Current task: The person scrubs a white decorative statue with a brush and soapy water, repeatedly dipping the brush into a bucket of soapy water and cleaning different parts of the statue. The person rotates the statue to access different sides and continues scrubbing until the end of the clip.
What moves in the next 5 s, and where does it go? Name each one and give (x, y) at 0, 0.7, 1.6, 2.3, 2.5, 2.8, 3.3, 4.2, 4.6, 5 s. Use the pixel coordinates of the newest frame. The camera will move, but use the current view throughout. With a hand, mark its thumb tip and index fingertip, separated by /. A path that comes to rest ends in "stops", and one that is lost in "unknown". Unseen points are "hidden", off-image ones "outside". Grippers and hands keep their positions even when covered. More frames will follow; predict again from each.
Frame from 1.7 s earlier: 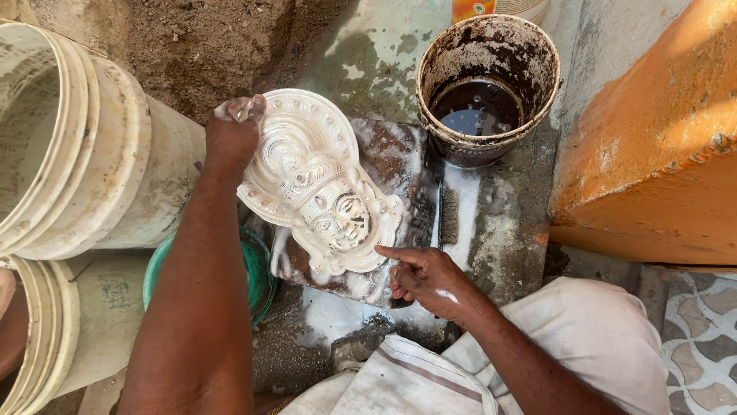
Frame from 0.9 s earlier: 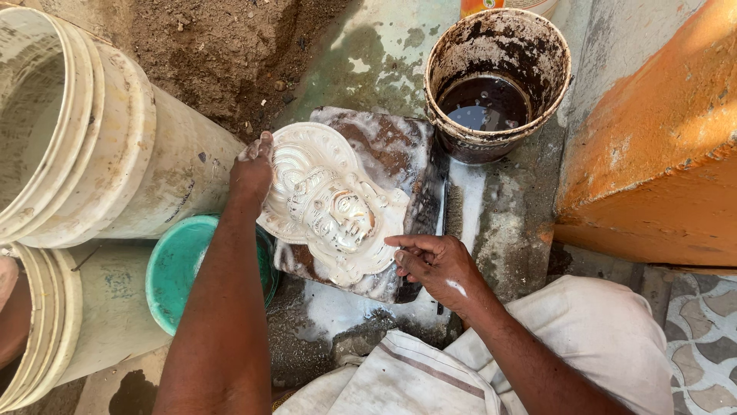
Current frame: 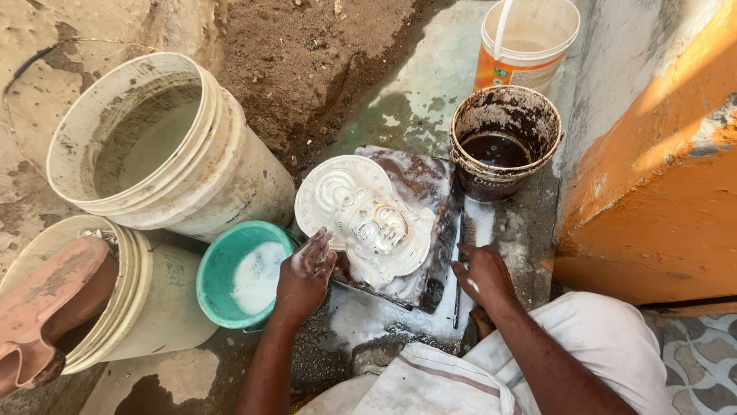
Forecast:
white deity face statue: (364, 219) (356, 223) (378, 230) (360, 228) (355, 232) (354, 230) (363, 245) (386, 238) (397, 224) (371, 263)
dark long-handled scrub brush: (463, 263) (460, 258) (473, 250) (481, 233) (453, 233) (408, 243) (423, 237) (323, 239) (266, 270) (332, 226)
left hand: (334, 252)/(327, 230) (320, 295)/(317, 278) (376, 272)/(390, 201) (339, 274)/(306, 264) (307, 283)/(306, 286) (322, 267)/(316, 267) (337, 278)/(291, 271) (344, 282)/(323, 276) (350, 274)/(329, 278) (333, 289)/(298, 288)
right hand: (454, 266)/(458, 247) (457, 266)/(464, 246) (458, 249)/(474, 230) (467, 275)/(484, 238) (435, 286)/(448, 239) (411, 297)/(407, 250) (416, 289)/(418, 241) (329, 284)/(315, 246) (264, 289)/(267, 282) (351, 272)/(341, 238)

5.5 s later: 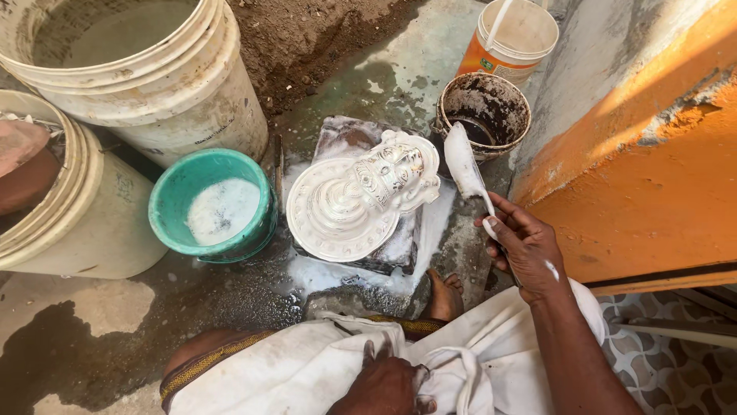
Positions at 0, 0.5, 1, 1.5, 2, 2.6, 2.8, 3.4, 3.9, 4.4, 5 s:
dark long-handled scrub brush: (471, 179) (459, 184) (462, 182) (465, 187) (452, 188) (444, 174) (448, 175) (447, 177) (447, 173) (437, 177) (431, 192)
left hand: (433, 373)/(420, 338) (384, 353)/(371, 323) (396, 390)/(393, 364) (377, 369)/(380, 349) (407, 392)/(405, 395) (413, 347)/(412, 339) (422, 348)/(423, 343) (413, 325)/(415, 321) (324, 323)/(312, 319) (344, 222)/(318, 181) (394, 215)/(354, 160)
right hand: (492, 221)/(491, 198) (473, 230)/(476, 203) (473, 228)/(477, 201) (477, 236)/(484, 208) (461, 235)/(468, 208) (455, 223)/(463, 196) (459, 224)/(466, 197) (459, 225)/(465, 197) (459, 221)/(466, 195) (450, 224)/(457, 194) (447, 232)/(454, 203)

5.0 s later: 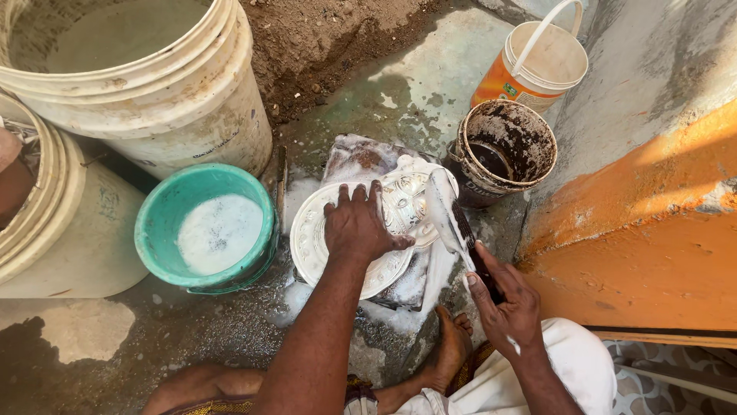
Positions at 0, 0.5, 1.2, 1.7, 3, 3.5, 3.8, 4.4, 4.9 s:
white deity face statue: (371, 226) (371, 227) (370, 229) (365, 229) (384, 233) stops
dark long-handled scrub brush: (457, 231) (451, 235) (440, 242) (378, 194) (400, 203) (473, 246) (411, 257) (407, 264) (353, 205)
left hand: (411, 250)/(370, 183) (412, 249)/(369, 185) (412, 248)/(360, 189) (407, 248)/(365, 205) (423, 255)/(374, 207) (394, 273)/(346, 209) (401, 261)/(356, 216) (394, 253)/(340, 210) (388, 251)/(347, 224)
right hand: (473, 279)/(482, 246) (468, 285)/(476, 250) (460, 295)/(463, 262) (415, 250)/(413, 221) (437, 240)/(427, 214) (497, 301)/(501, 266) (435, 290)/(430, 255) (418, 300)/(415, 260) (382, 255)/(385, 225)

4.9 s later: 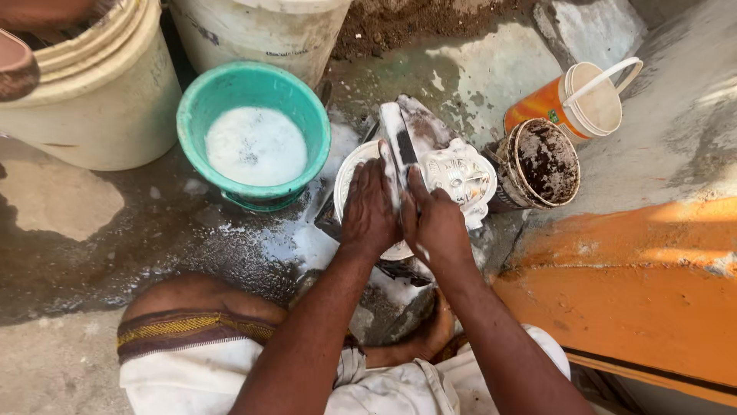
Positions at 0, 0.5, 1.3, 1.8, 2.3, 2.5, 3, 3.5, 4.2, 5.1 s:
white deity face statue: (412, 196) (432, 204) (413, 201) (422, 198) (426, 200) (446, 182) (495, 150) (463, 152) (448, 157) (447, 175)
dark long-handled scrub brush: (401, 156) (410, 231) (489, 239) (441, 240) (457, 243) (491, 238) (528, 227) (462, 212) (433, 249) (454, 200)
left hand: (410, 212)/(382, 172) (377, 220)/(361, 173) (384, 240)/(345, 184) (359, 224)/(337, 192) (371, 209)/(348, 185) (407, 170)/(407, 163) (471, 149)/(469, 141) (446, 149)/(445, 125) (435, 139)/(420, 132) (410, 155)/(393, 143)
right hand: (410, 212)/(420, 187) (404, 264)/(412, 228) (487, 299)/(498, 272) (445, 287)/(456, 260) (462, 292)/(471, 267) (494, 290)/(499, 267) (511, 317)/(540, 277) (449, 311)/(467, 267) (449, 262)/(463, 229) (439, 288)/(454, 244)

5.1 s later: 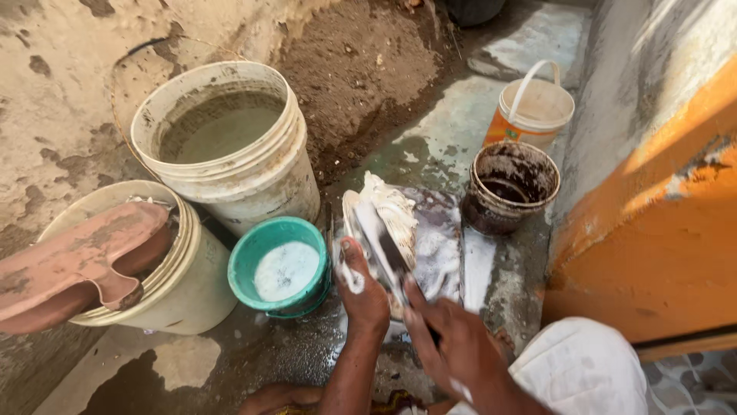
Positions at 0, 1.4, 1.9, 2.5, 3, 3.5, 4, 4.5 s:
white deity face statue: (381, 236) (374, 236) (378, 224) (369, 220) (375, 219) (369, 236) (369, 233) (381, 244)
dark long-handled scrub brush: (386, 254) (419, 278) (386, 230) (377, 227) (371, 213) (404, 315) (413, 248) (427, 256)
left hand: (337, 245)/(341, 236) (350, 229)/(363, 232) (361, 237)/(362, 233) (358, 235)/(378, 245) (361, 244)/(375, 256) (338, 229)/(342, 229) (349, 251)/(347, 256) (333, 201)/(336, 207)
right hand: (409, 319)/(405, 282) (445, 317)/(439, 293) (401, 276)/(398, 248) (404, 285)/(401, 263) (395, 276)/(397, 261) (429, 356)/(425, 320) (435, 318)/(440, 276) (432, 306)/(441, 265)

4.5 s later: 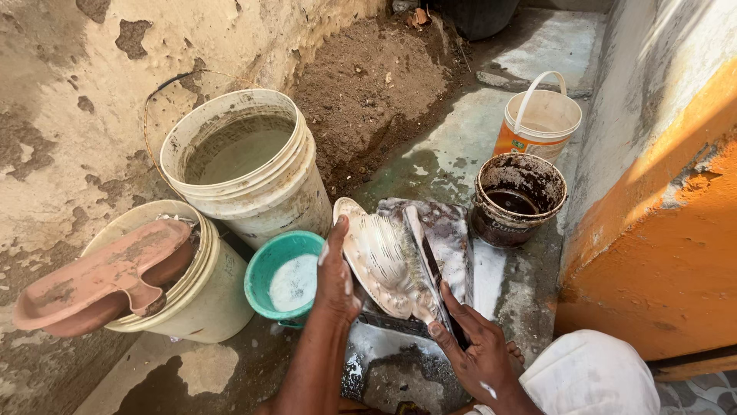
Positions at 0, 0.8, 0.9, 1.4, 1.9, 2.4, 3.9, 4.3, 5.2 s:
white deity face statue: (386, 259) (398, 245) (377, 236) (394, 233) (395, 231) (396, 242) (379, 238) (387, 212) (379, 216)
dark long-handled scrub brush: (430, 271) (392, 253) (364, 227) (374, 216) (384, 224) (397, 273) (449, 250) (388, 214) (390, 238)
left hand: (338, 218)/(344, 224) (335, 199)/(349, 196) (333, 210)/(345, 216) (347, 209)/(348, 207) (340, 205)/(349, 205) (339, 199)/(349, 197) (322, 184)/(351, 182) (348, 194)/(375, 206) (333, 184)/(359, 195)
right hand: (435, 320)/(444, 279) (405, 309)/(403, 272) (397, 300)/(396, 260) (415, 300)/(412, 270) (410, 311)/(410, 275) (415, 285)/(413, 258) (472, 315)/(473, 287) (411, 273)/(409, 248) (400, 263)/(398, 236)

